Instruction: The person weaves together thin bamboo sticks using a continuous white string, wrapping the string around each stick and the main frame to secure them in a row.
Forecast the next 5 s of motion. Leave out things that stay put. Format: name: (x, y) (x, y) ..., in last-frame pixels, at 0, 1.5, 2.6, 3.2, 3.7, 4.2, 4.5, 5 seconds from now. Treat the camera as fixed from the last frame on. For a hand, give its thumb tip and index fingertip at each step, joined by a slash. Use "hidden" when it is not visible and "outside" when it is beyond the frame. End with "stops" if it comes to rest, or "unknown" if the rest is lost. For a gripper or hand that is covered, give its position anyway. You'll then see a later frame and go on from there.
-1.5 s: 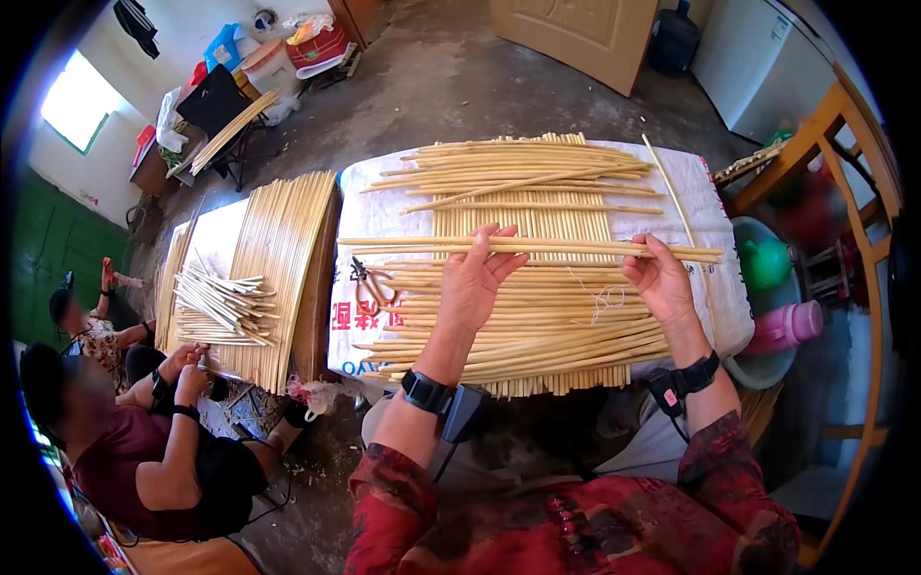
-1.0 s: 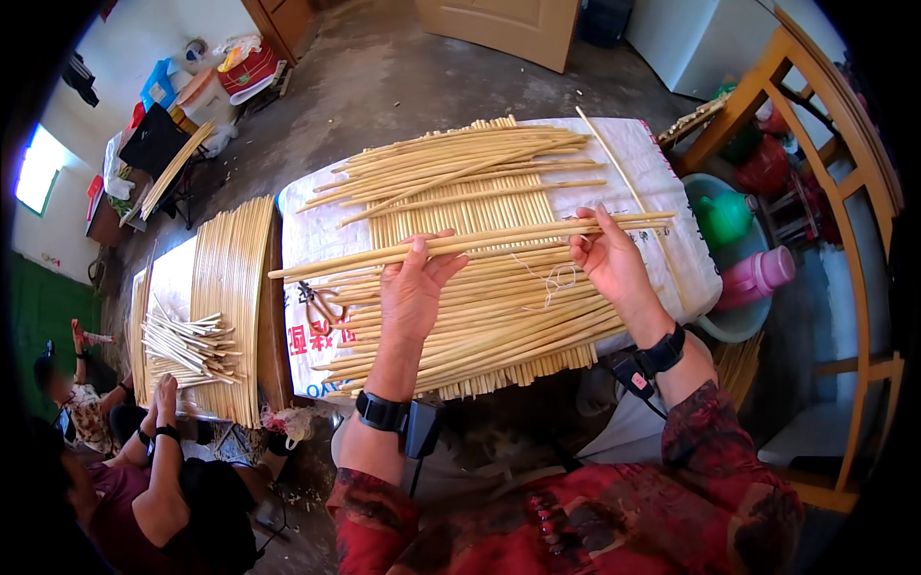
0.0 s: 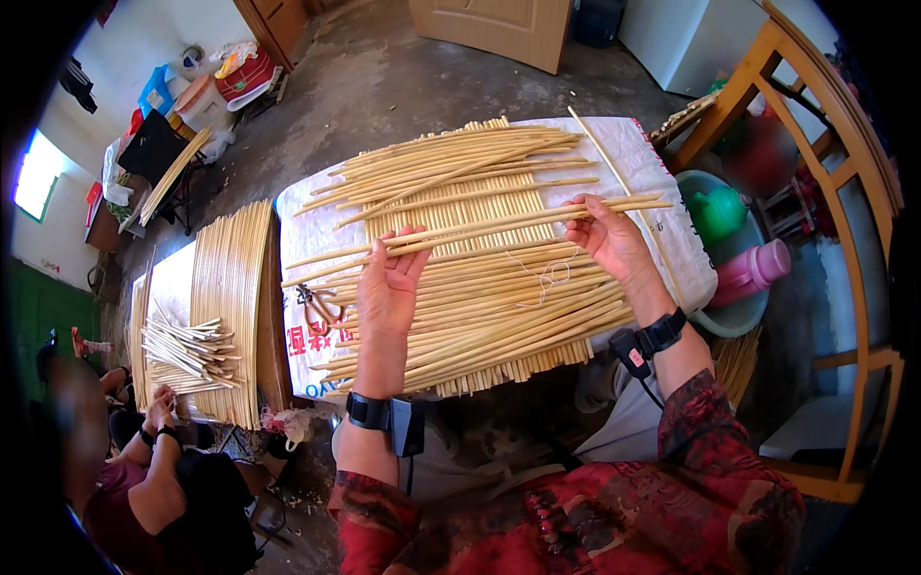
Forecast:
pair of thin bamboo sticks: (479, 229) (473, 230) (480, 244) (479, 244) (478, 257) (479, 260) (471, 241) (478, 232)
left hand: (378, 240)/(393, 233) (333, 246)/(344, 242) (421, 246)/(427, 243) (435, 244)/(439, 240) (456, 250)/(462, 246) (433, 252)/(443, 235) (407, 240)/(418, 235) (405, 238)/(416, 232)
right hand: (594, 200)/(578, 199) (609, 203)/(598, 204) (582, 216)/(565, 216) (521, 260)/(520, 243) (500, 268)/(489, 247) (507, 259)/(503, 270) (525, 233)/(520, 234) (589, 198)/(575, 204)

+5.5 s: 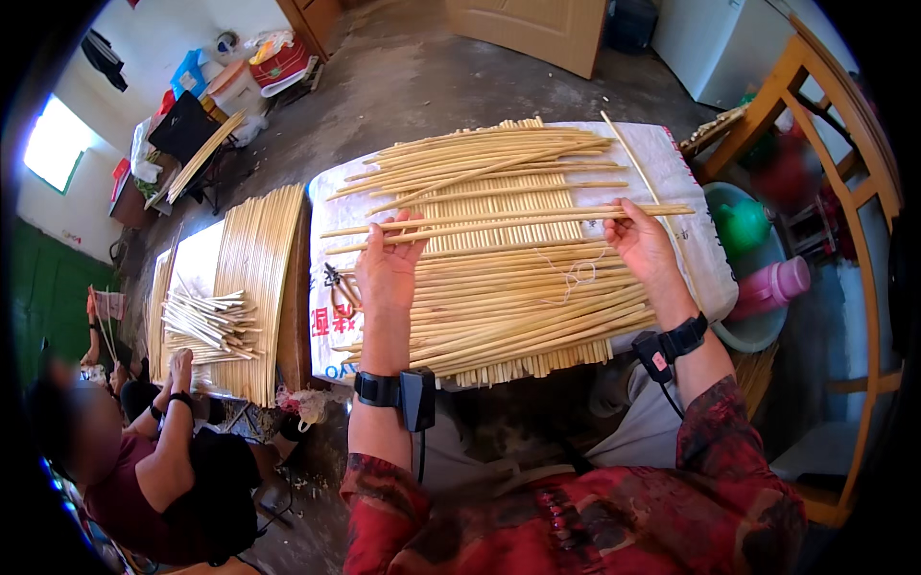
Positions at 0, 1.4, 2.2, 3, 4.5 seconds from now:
pair of thin bamboo sticks: (507, 220) (511, 222) (515, 223) (513, 230) (501, 246)
left hand: (378, 225)/(394, 219) (359, 229)/(370, 228) (369, 226)/(380, 229) (449, 232)/(451, 230) (463, 240)/(473, 237)
right hand: (628, 201)/(617, 202) (620, 210)/(609, 208) (625, 207)/(617, 211) (614, 212)/(604, 217) (523, 255)/(518, 236)

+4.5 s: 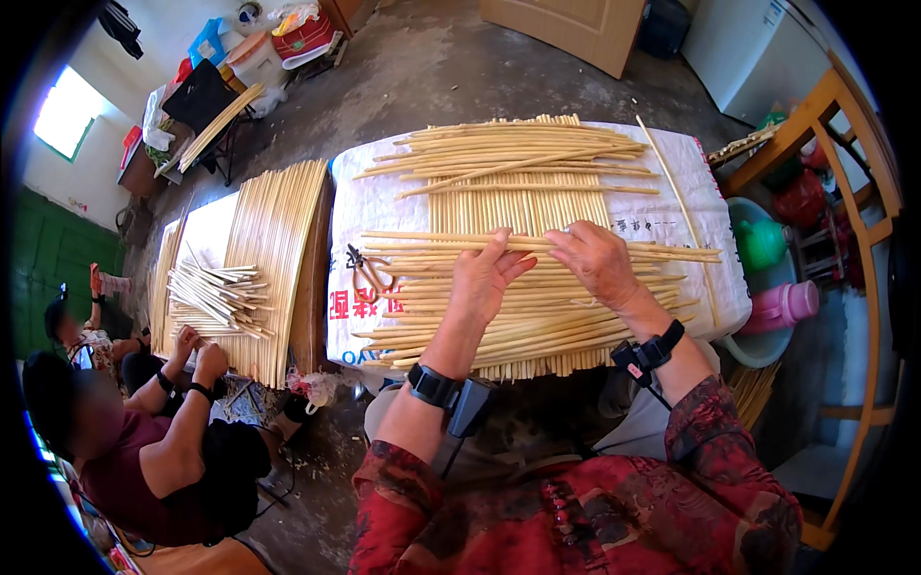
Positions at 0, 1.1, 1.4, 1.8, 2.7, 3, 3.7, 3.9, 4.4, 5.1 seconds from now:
pair of thin bamboo sticks: (537, 244) (560, 250) (565, 250) (573, 246) (559, 223) (542, 221) (559, 226) (558, 229) (552, 234) (553, 234)
left hand: (499, 235)/(508, 232) (496, 240)/(504, 237) (504, 239)/(510, 235) (521, 238)/(530, 233) (506, 224)/(511, 207) (488, 218)/(495, 212) (481, 221)/(493, 217) (484, 223)/(496, 219) (496, 232)/(506, 231) (465, 222)/(482, 223)
right hand: (557, 255)/(555, 236) (547, 260)/(549, 243) (548, 253)/(550, 241) (575, 238)/(574, 233) (604, 215)/(591, 225) (622, 220)/(601, 223) (621, 219)/(609, 223) (621, 221)/(608, 223) (633, 226)/(623, 227) (649, 226)/(641, 227)

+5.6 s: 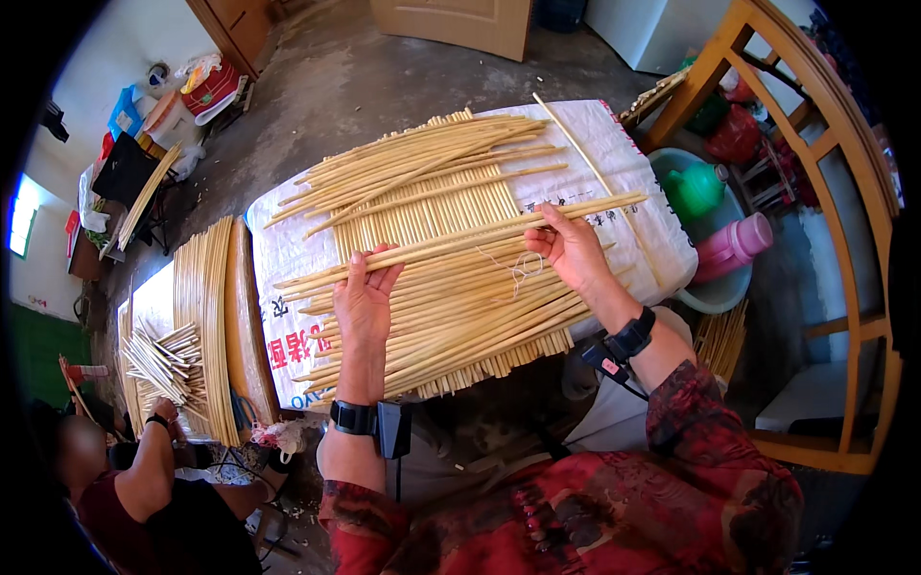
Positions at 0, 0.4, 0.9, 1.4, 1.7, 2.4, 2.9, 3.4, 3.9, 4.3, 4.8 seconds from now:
pair of thin bamboo sticks: (463, 239) (459, 240) (457, 240) (460, 240) (457, 242) (469, 244) (473, 241) (446, 248) (445, 246) (452, 247) (457, 234)
left hand: (352, 254)/(369, 254) (354, 253)/(371, 253) (366, 254)/(376, 249) (362, 252)/(370, 250) (365, 251)/(378, 249) (399, 253)/(407, 253) (396, 252)/(406, 252) (407, 251)/(416, 252) (406, 245)/(416, 244) (407, 250)/(420, 249) (446, 306)/(452, 324)
right hand: (550, 208)/(537, 209) (546, 209)/(539, 209) (544, 212)/(537, 206) (548, 207)/(535, 208) (547, 212)/(537, 213) (538, 219)/(530, 221) (540, 222)/(524, 223) (548, 216)/(535, 220) (485, 251)/(476, 226) (463, 257)/(454, 239) (460, 240)/(453, 228)

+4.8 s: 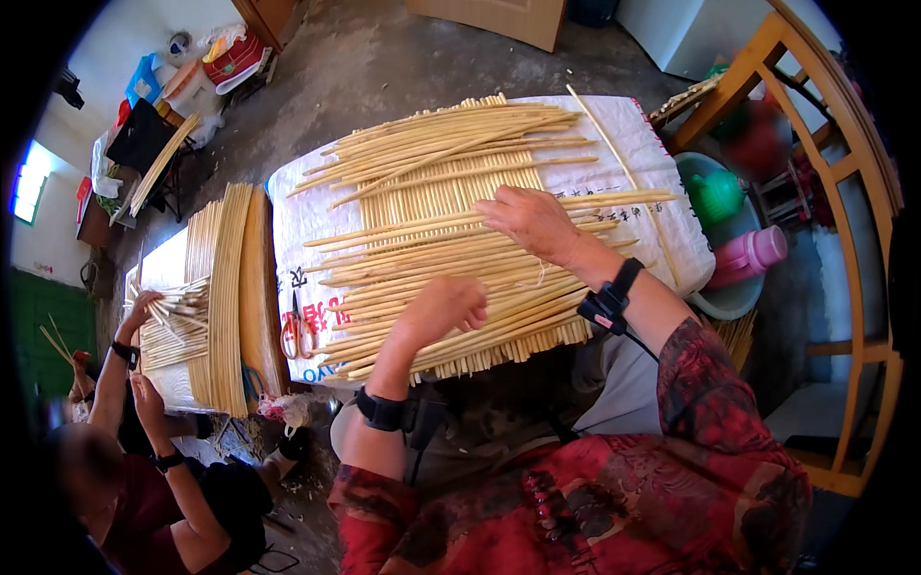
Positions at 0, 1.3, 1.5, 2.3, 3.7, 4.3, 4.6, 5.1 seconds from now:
pair of thin bamboo sticks: (492, 216) (477, 222) (466, 222) (460, 233) (432, 225) (409, 219) (401, 219) (408, 224)
white string: (543, 269) (543, 269) (543, 269) (543, 269) (525, 249) (510, 232) (497, 233) (497, 233)
left hand: (476, 286)/(479, 305) (493, 282)/(486, 290) (495, 279)/(488, 285) (449, 224)/(448, 230) (433, 221)/(430, 238) (412, 218)/(411, 235) (404, 220)/(406, 236) (411, 225)/(411, 240)
right hand: (494, 222)/(489, 210) (464, 230)/(461, 224) (466, 230)/(459, 220) (466, 238)/(466, 230) (527, 280)/(529, 279) (495, 204)/(500, 205) (506, 198)/(509, 198) (491, 199)/(494, 196)

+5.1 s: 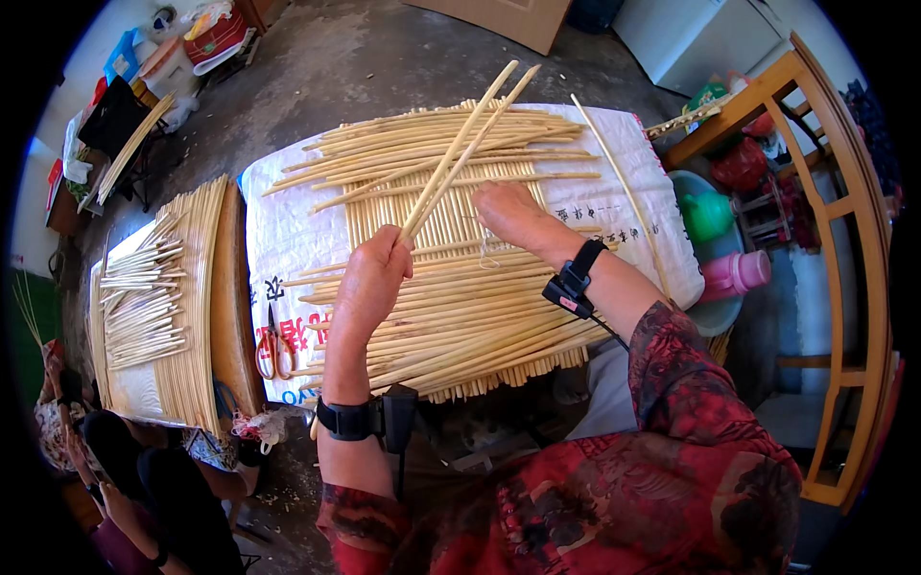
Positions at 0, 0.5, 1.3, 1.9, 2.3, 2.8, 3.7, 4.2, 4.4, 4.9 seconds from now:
pair of thin bamboo sticks: (401, 240) (393, 236) (416, 236) (439, 235) (440, 232) (441, 235) (457, 249) (463, 254) stops
white string: (489, 247) (465, 260) (492, 259) (487, 263) (492, 261) (495, 265) (495, 273) (504, 267) (503, 270) (498, 273)
left hand: (405, 241)/(404, 258) (396, 239)/(395, 253) (419, 239)/(426, 253) (438, 239)/(449, 253) (438, 235)/(450, 248) (441, 239)/(452, 252) (456, 252)/(468, 263) (467, 256)/(478, 264) (466, 259)/(478, 268) (468, 263)/(478, 273)
right hand: (485, 211)/(488, 208) (461, 246)/(464, 245) (467, 233)/(466, 235) (478, 260)/(460, 243) (481, 258)/(462, 243) (481, 261)/(465, 247) (487, 265)/(484, 255) (507, 278)/(500, 269) stops

